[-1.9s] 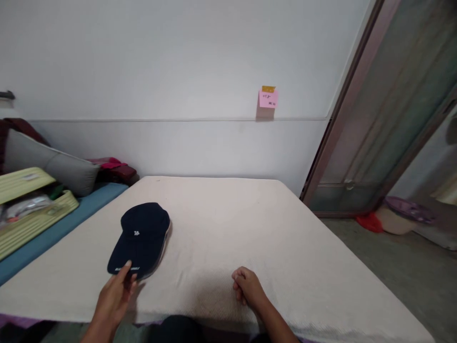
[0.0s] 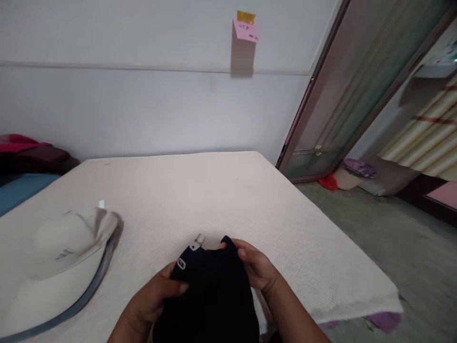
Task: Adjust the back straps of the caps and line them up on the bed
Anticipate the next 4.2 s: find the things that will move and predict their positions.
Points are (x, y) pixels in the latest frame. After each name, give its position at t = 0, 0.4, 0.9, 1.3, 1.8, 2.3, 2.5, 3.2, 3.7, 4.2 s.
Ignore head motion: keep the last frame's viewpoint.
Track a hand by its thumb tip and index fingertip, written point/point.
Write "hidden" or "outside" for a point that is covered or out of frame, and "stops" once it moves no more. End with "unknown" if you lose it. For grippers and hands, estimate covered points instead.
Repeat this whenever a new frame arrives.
navy baseball cap: (208, 293) (214, 297) (218, 312) (218, 310) (204, 300) (213, 301) (213, 302) (214, 310) (216, 314) (216, 315)
left hand: (192, 285)/(200, 264) (196, 256)/(205, 250) (212, 265)/(218, 272) (215, 262)/(222, 255) (191, 238)/(195, 233) (213, 246)/(219, 247) (214, 248)/(219, 248) (214, 255)/(217, 261) (216, 262)/(218, 265) (217, 260)/(219, 265)
right hand: (238, 251)/(224, 247) (236, 255)/(234, 260) (239, 236)/(234, 232) (229, 243)/(221, 248) (231, 234)/(223, 244) (228, 236)/(228, 239) (222, 243)/(223, 246) (224, 254)/(224, 256) (229, 255)/(227, 258) (226, 255)/(228, 257)

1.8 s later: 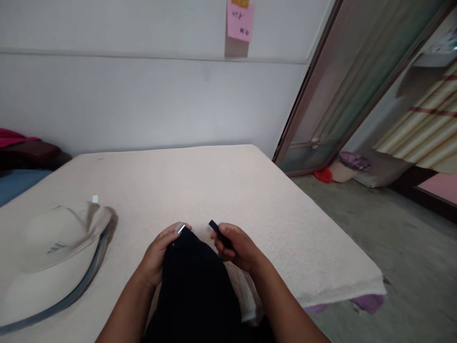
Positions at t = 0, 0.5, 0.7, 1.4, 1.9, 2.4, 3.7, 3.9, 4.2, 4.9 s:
navy baseball cap: (194, 288) (203, 288) (203, 290) (204, 297) (206, 301) (206, 301) stops
left hand: (183, 229)/(187, 225) (204, 237)/(211, 238) (205, 239)/(211, 239) (205, 245)/(209, 252) (206, 252)/(209, 255) (208, 251)/(210, 255) (207, 251)/(210, 250) stops
right hand: (223, 225)/(214, 235) (219, 228)/(219, 230) (214, 234)/(215, 237) (215, 244)/(216, 246) (219, 246)/(217, 248) stops

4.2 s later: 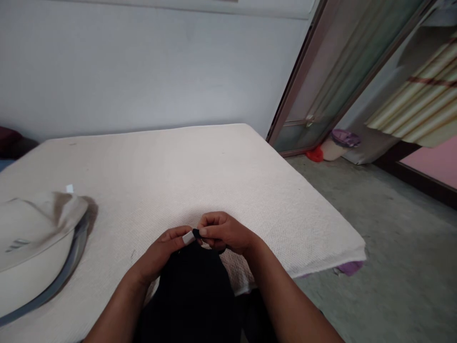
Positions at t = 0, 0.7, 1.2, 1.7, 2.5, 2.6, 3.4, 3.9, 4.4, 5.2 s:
right hand: (201, 232)/(204, 235) (203, 229)/(207, 233) (202, 229)/(206, 232) (200, 232)/(204, 235) (203, 233)/(203, 235) (202, 234)/(202, 236) (204, 237)/(205, 239) (205, 241)/(205, 242) (203, 236)/(205, 237) (202, 234)/(203, 234)

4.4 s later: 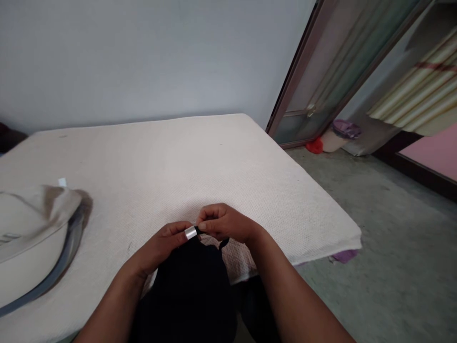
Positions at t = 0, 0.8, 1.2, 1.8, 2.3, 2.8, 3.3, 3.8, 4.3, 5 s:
left hand: (193, 232)/(198, 234) (190, 229)/(194, 224) (181, 233)/(185, 233) (187, 236)/(185, 236) (188, 237)/(188, 234) (186, 235)/(187, 233) (185, 235)/(185, 232) (185, 234)/(186, 228) (184, 235)/(189, 229) (185, 235)/(194, 228)

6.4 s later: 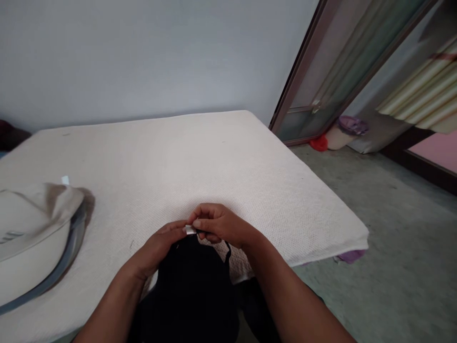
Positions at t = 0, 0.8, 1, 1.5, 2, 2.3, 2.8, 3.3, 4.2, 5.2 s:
navy baseball cap: (191, 287) (189, 285) (189, 284) (191, 284) (188, 260) (187, 265) (183, 270) (162, 266) (189, 248) (193, 274)
left hand: (192, 228)/(199, 226) (190, 226)/(190, 222) (190, 225)/(183, 224) (187, 214)/(184, 226) (178, 195)/(172, 209) (175, 212)/(167, 224) (167, 208)/(170, 226) (143, 204)/(145, 205) (155, 198)/(154, 209) (182, 227)/(175, 234)
right hand: (194, 222)/(191, 223) (194, 226)/(190, 221) (191, 229)/(188, 220) (193, 225)/(190, 218) (187, 203)/(184, 195) (186, 214)/(186, 207) (183, 224)/(181, 216) (185, 230)/(180, 229) (208, 180)/(206, 184) (189, 228)/(186, 217)

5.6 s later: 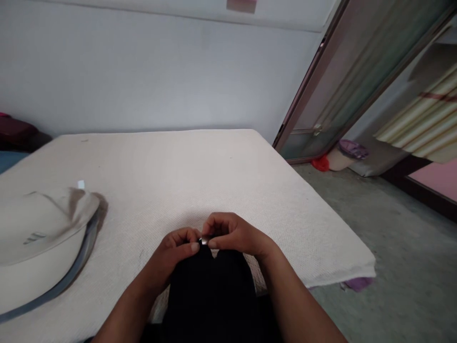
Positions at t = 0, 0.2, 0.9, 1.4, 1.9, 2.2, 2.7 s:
navy baseball cap: (211, 292) (210, 292) (214, 293) (213, 293) (213, 294) (211, 292) (196, 284)
left hand: (200, 244)/(193, 250) (197, 240)/(192, 250) (203, 238)/(197, 250) (203, 237)/(198, 247) (210, 240)/(207, 246) (205, 237)/(208, 245) (170, 221)/(175, 230)
right hand: (209, 246)/(205, 235) (210, 245)/(204, 235) (210, 248)/(205, 239) (212, 250)/(206, 242) (211, 249)/(204, 239) (218, 235)/(211, 228) (213, 233)/(209, 236)

